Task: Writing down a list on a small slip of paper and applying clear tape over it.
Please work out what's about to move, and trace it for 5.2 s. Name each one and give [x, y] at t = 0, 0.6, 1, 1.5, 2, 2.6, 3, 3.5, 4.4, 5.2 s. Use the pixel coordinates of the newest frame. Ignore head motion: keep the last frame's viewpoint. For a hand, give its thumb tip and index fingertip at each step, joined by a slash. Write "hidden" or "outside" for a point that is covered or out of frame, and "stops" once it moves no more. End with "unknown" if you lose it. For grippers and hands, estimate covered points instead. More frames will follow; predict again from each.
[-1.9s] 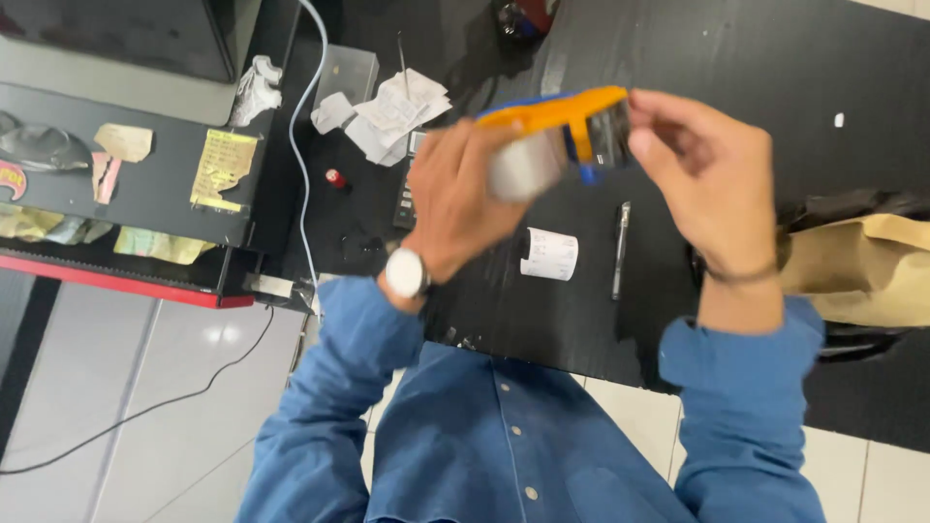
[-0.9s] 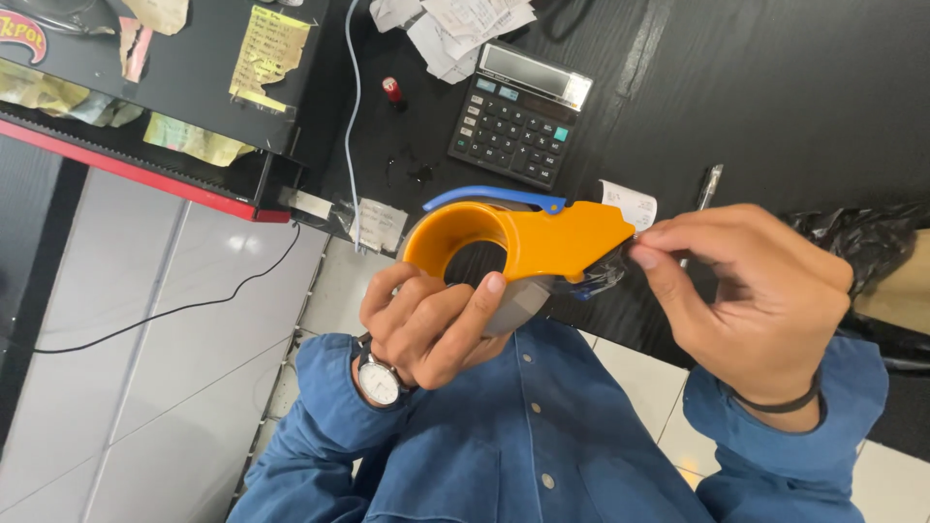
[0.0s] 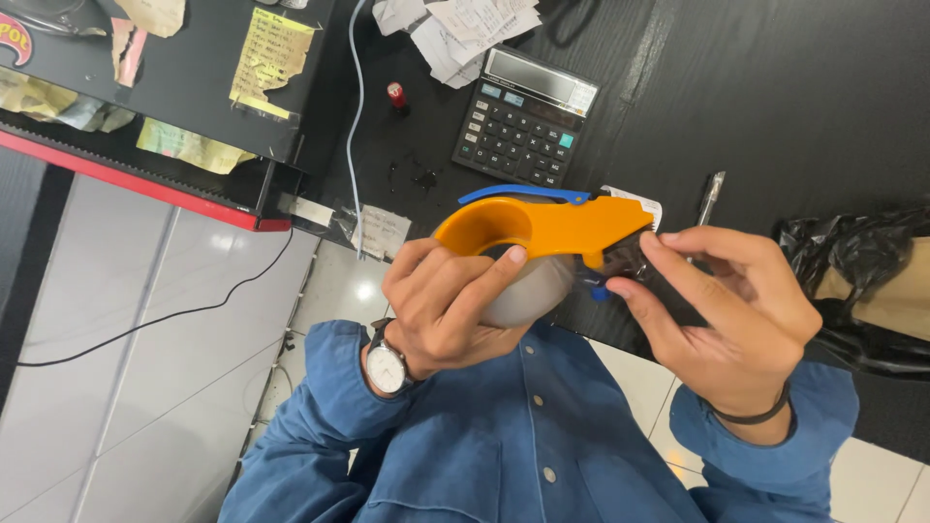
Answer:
orange and blue tape dispenser: [541, 248] [525, 251] [528, 258] [518, 261] [521, 266] [522, 267] [515, 274] [504, 278] [509, 290] [527, 343]
left hand: [529, 277]/[521, 251] [525, 275]/[507, 245] [528, 282]/[516, 249] [521, 280]/[518, 241] [544, 294]/[522, 252] [529, 321]/[521, 254] [493, 302]/[514, 256] [512, 303]/[499, 259] [496, 337]/[484, 313] [466, 379]/[444, 352]
right hand: [612, 284]/[649, 242] [591, 258]/[602, 241] [606, 268]/[622, 243] [598, 278]/[592, 261] [596, 283]/[601, 269] [597, 273]/[602, 267] [595, 272]/[597, 269] [604, 261]/[603, 254] [601, 286]/[603, 273] [645, 347]/[642, 338]

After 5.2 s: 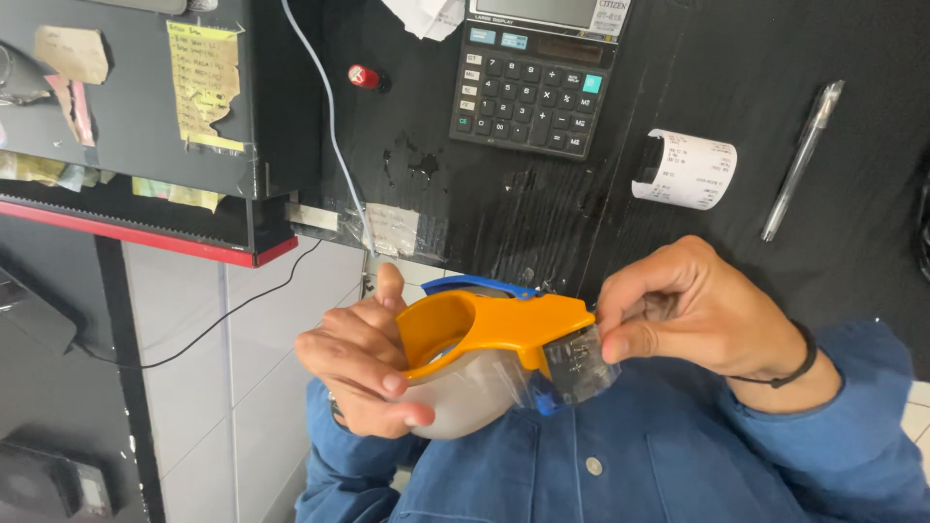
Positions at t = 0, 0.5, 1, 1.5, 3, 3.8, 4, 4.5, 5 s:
orange and blue tape dispenser: [494, 356] [503, 348] [506, 328] [510, 334] [477, 172] [468, 149] stops
white paper slip with list: [687, 170] [687, 170] [687, 170] [687, 170] [687, 170] [687, 170] [696, 163] [650, 219] [651, 203]
small piece of clear tape: hidden hidden hidden hidden [721, 332] [748, 336] [768, 339] [713, 336] [624, 269]
left hand: [421, 411]/[396, 388] [431, 382]/[408, 353] [442, 347]/[420, 317] [448, 353]/[430, 330] [480, 186]/[447, 152] [680, 171]/[651, 97] [639, 200]/[636, 121] [595, 286]/[624, 271] [601, 285]/[627, 268]
right hand: [610, 356]/[609, 344] [602, 346]/[599, 330] [601, 323]/[608, 328] [605, 320]/[607, 323] [745, 333]/[755, 316] [779, 338]/[780, 330] [810, 340]/[798, 330] [731, 344]/[739, 328] [641, 286]/[645, 272]

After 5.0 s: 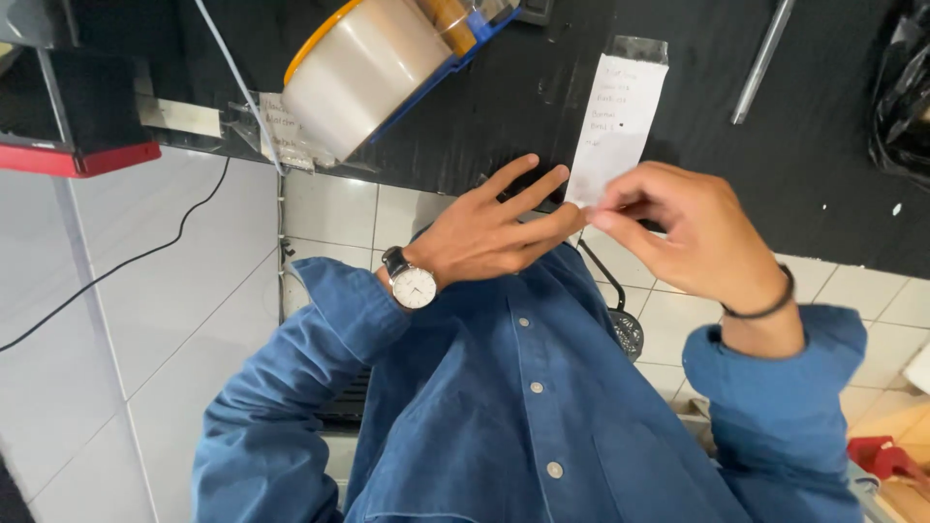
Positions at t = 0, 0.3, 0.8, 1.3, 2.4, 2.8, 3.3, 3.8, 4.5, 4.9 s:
orange and blue tape dispenser: [389, 61] [389, 61] [389, 61] [389, 61] [389, 61] [389, 61] [389, 61] [389, 61] [389, 61] outside
white paper slip with list: [616, 128] [624, 127] [623, 129] [606, 136] [604, 136] [603, 135] [603, 123] [495, 69] stops
clear and black pen: [764, 55] [764, 55] [764, 55] [764, 55] [764, 55] [764, 55] [764, 55] [764, 55] [764, 55] outside
left hand: [556, 224]/[585, 205] [556, 222]/[588, 205] [551, 227]/[586, 213] [553, 237]/[563, 229] [558, 227]/[592, 200] [557, 224]/[594, 202] [577, 217]/[589, 213] [562, 224]/[568, 204] [241, 182]/[155, 172] [274, 75]/outside
right hand: [602, 226]/[607, 211] [604, 233]/[606, 222] [609, 233]/[602, 228] [600, 224]/[601, 223] [591, 221]/[589, 235] [590, 225]/[601, 244] [597, 233]/[608, 234] [614, 235]/[606, 226] outside outside

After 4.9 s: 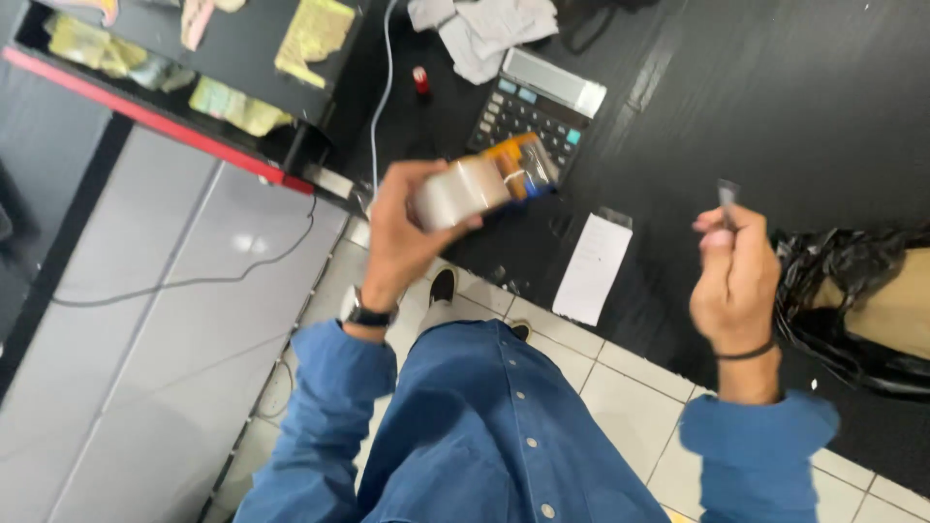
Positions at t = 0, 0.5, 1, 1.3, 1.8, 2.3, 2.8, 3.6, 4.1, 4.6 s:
orange and blue tape dispenser: [480, 183] [590, 41] outside [610, 6] [520, 41] [506, 41] [423, 180] [552, 219] stops
clear and black pen: [727, 211] [743, 253] [731, 276] [730, 263] hidden hidden hidden [649, 331] hidden hidden
small red cylindrical stamp: [421, 81] [421, 81] [421, 81] [421, 81] [421, 81] [421, 81] [360, 285] [585, 294] hidden hidden
left hand: [475, 222]/[442, 169] [609, 68]/[556, 6] outside [586, 174]/[602, 138] [396, 319]/[393, 310] [343, 171]/[333, 109] [378, 288]/[348, 270] [564, 298]/[595, 286] [572, 314]/[596, 297] [564, 330]/[583, 312]
right hand: [707, 238]/[705, 222] [711, 241]/[727, 255] [716, 261]/[716, 264] [712, 275]/[710, 263] [559, 66]/outside [545, 21]/outside [449, 149]/[470, 107] [636, 341]/[639, 312] outside unknown

